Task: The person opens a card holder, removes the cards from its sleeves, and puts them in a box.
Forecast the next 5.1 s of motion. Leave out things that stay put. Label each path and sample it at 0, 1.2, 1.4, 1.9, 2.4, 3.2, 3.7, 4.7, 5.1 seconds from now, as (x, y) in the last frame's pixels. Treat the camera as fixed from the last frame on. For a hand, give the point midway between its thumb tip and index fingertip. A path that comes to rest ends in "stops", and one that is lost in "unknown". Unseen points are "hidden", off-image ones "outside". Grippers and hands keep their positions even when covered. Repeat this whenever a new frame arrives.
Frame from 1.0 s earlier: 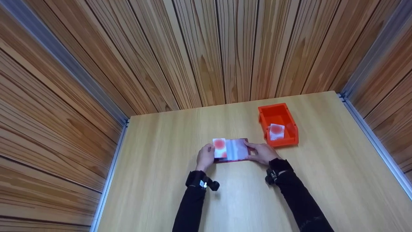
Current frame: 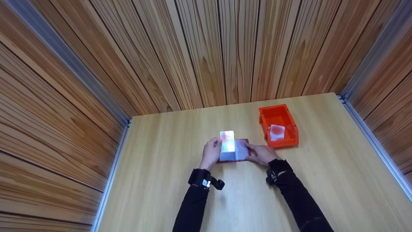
white card with red circle: (227, 141) (232, 141) (234, 142) (234, 143) (237, 141) (259, 125) (282, 120) (277, 130) (276, 132)
left hand: (225, 144) (230, 143) (231, 144) (232, 146) (230, 146) (229, 153) stops
right hand: (248, 151) (241, 140) (240, 142) (239, 143) (243, 142) (266, 126) (288, 121) (285, 131) (284, 134)

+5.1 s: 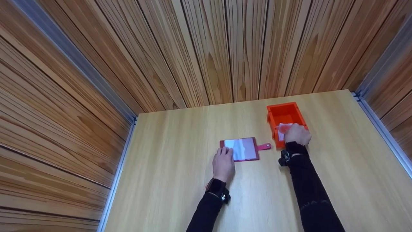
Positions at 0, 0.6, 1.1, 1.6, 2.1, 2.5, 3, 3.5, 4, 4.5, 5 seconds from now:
left hand: (236, 153) (235, 153) (235, 153) (236, 153) (236, 153) (236, 153) (235, 153) (236, 153) (229, 146) (234, 153) (233, 152)
right hand: (293, 133) (295, 132) (295, 132) (292, 126) (259, 134) (253, 148) (253, 150) (252, 152) (242, 150) (239, 154) (254, 149)

